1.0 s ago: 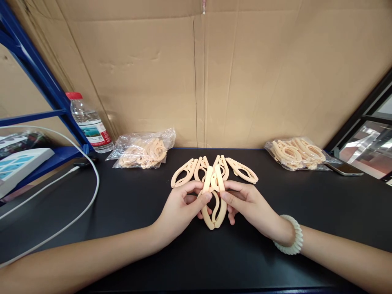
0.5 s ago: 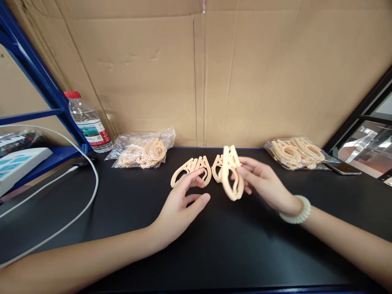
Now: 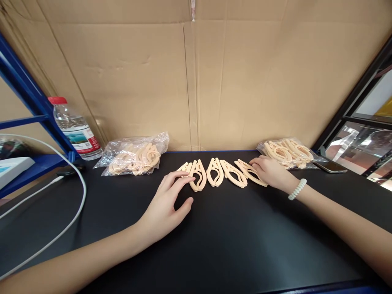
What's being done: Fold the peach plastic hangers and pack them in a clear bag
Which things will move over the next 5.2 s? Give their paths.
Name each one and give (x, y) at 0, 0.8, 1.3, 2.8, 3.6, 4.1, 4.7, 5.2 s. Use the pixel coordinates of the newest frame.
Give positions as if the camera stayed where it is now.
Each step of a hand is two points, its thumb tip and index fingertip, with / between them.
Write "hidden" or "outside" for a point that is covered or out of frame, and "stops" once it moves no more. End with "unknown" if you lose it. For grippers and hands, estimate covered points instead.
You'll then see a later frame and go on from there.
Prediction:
peach folding hanger: (252, 172) (243, 159) (246, 162) (246, 162) (243, 164) (244, 169) (247, 167) (227, 234)
peach folding hanger: (233, 173) (227, 157) stops
peach folding hanger: (198, 175) (198, 158) stops
peach folding hanger: (183, 171) (182, 159) stops
clear plastic bag: (134, 151) (134, 151) (129, 150) (203, 209) (215, 206) (216, 206) (214, 208) (210, 203)
left hand: (191, 198)/(197, 181) (205, 191)/(203, 167) (165, 168)/(171, 150) (203, 222)/(212, 191) (199, 220)/(213, 218) (197, 219)/(210, 224) (202, 228)/(220, 219) (204, 231)/(221, 219)
right hand: (253, 163)/(249, 164) (221, 168)/(219, 156) (227, 183)/(220, 180) (221, 207)/(219, 209) (262, 167)/(237, 161) (257, 165)/(240, 163) (262, 164)/(257, 166) (260, 253)/(236, 261)

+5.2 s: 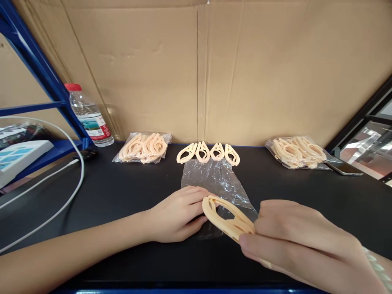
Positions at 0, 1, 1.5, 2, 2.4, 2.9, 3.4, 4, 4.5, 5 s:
peach folding hanger: (232, 220) (226, 192) (225, 184) (229, 183) (227, 186) stops
peach folding hanger: (232, 154) (232, 154) (232, 154) (232, 154) (232, 154) (232, 156) (242, 164) (276, 187) (262, 247) (206, 193)
clear plastic bag: (214, 193) (214, 196) (214, 196) (215, 197) (215, 199) (220, 205) (218, 202) (218, 204) (216, 203) (212, 205)
left hand: (207, 218)/(225, 208) (205, 218)/(226, 200) (207, 219)/(230, 202) (208, 221)/(231, 205) (207, 222)/(231, 205) (205, 225)/(231, 208) (206, 224)/(229, 209) (206, 226)/(227, 210) (204, 224)/(227, 205) (202, 225)/(226, 204)
right hand: (265, 241)/(240, 246) (230, 225)/(222, 217) (232, 217)/(223, 208) (229, 218)/(222, 206) (224, 212)/(234, 210) (239, 154)/(222, 146) (260, 167)/(248, 160) (307, 200)/(288, 186) outside/(288, 270) (218, 228)/(211, 212)

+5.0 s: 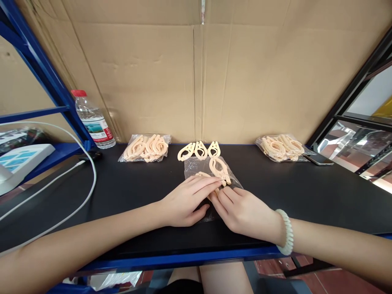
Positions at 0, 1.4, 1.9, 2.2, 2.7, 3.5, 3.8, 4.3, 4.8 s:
peach folding hanger: (207, 181) (204, 173) stops
peach folding hanger: (214, 149) (214, 149) (214, 149) (214, 150) (218, 151) (231, 154) (237, 154) (246, 158) (247, 151)
peach folding hanger: (201, 150) (201, 150) (201, 150) (201, 150) (205, 151) (218, 150) stops
clear plastic bag: (213, 188) (217, 188) (220, 191) (222, 190) stops
right hand: (219, 204)/(212, 194) (222, 210)/(207, 196) (231, 169)/(215, 176) (220, 155)/(200, 149) (226, 155)/(208, 154) (239, 156)/(222, 152) (239, 160)/(231, 152) (250, 159)/(242, 158) (251, 154)/(250, 145)

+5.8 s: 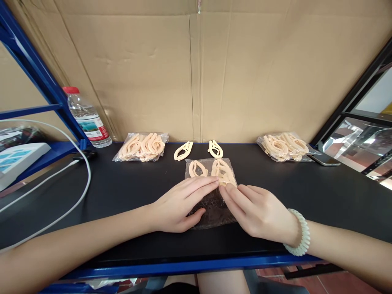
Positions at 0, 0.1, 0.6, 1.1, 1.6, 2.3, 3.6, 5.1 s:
peach folding hanger: (215, 149) (215, 149) (215, 149) (215, 149) (213, 146) (243, 156) (234, 224) (211, 180)
clear plastic bag: (215, 193) (215, 193) (215, 193) (213, 193) (218, 196) (219, 196) (216, 197) (208, 198)
left hand: (202, 208)/(221, 186) (202, 208)/(221, 187) (202, 209)/(223, 190) (202, 210)/(223, 193) (201, 214)/(225, 198) (202, 213)/(223, 198) (201, 213)/(222, 195) (199, 208)/(218, 186)
right hand: (232, 202)/(224, 196) (231, 198)/(226, 195) (227, 188)/(218, 180) (227, 192)/(226, 195) (215, 156)/(198, 154) (248, 159)/(235, 153) (266, 228)/(248, 228) (207, 199)/(205, 196)

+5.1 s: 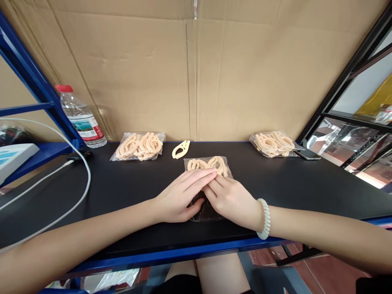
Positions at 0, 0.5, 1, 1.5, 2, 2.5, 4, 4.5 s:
peach folding hanger: (181, 149) (181, 149) (182, 149) (182, 150) (185, 151) (212, 145) (199, 180) (221, 156)
clear plastic bag: (210, 187) (214, 188) (220, 185) (218, 183) (216, 184) (216, 185) stops
left hand: (202, 197)/(219, 175) (201, 198)/(219, 177) (203, 195)/(223, 178) (202, 196)/(221, 178) (201, 197)/(219, 179) (202, 199)/(220, 183) (199, 169)/(204, 176) (194, 180)/(194, 173)
right hand: (209, 190)/(206, 188) (214, 165)/(219, 176) (195, 154)/(179, 149) (194, 151)/(177, 145) (194, 152)/(191, 152) (221, 146)/(211, 140) (218, 170)/(209, 167) (242, 149)/(239, 142)

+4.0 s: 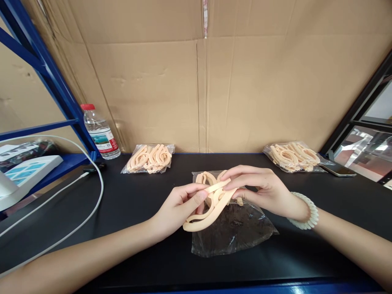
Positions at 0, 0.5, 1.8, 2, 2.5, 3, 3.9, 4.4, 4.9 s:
peach folding hanger: (210, 205) (237, 178) hidden hidden hidden hidden hidden hidden hidden
clear plastic bag: (228, 216) (228, 216) (228, 216) (228, 209) (223, 189) (220, 182) (215, 178) (224, 182) (261, 182)
left hand: (211, 191)/(216, 197) (205, 202)/(205, 194) (214, 253)/(214, 214) (211, 242)/(210, 221) (199, 197)/(196, 201) (192, 182)/(193, 188) (197, 189)/(201, 185) (194, 174)/(197, 180) (231, 150)/(230, 156)
right hand: (233, 194)/(222, 191) (263, 173)/(259, 165) (252, 206)/(241, 211) (269, 202)/(245, 209) (250, 184)/(255, 191) (249, 170)/(251, 161) (241, 179)/(232, 175) (258, 159)/(253, 166) (295, 144)/(288, 157)

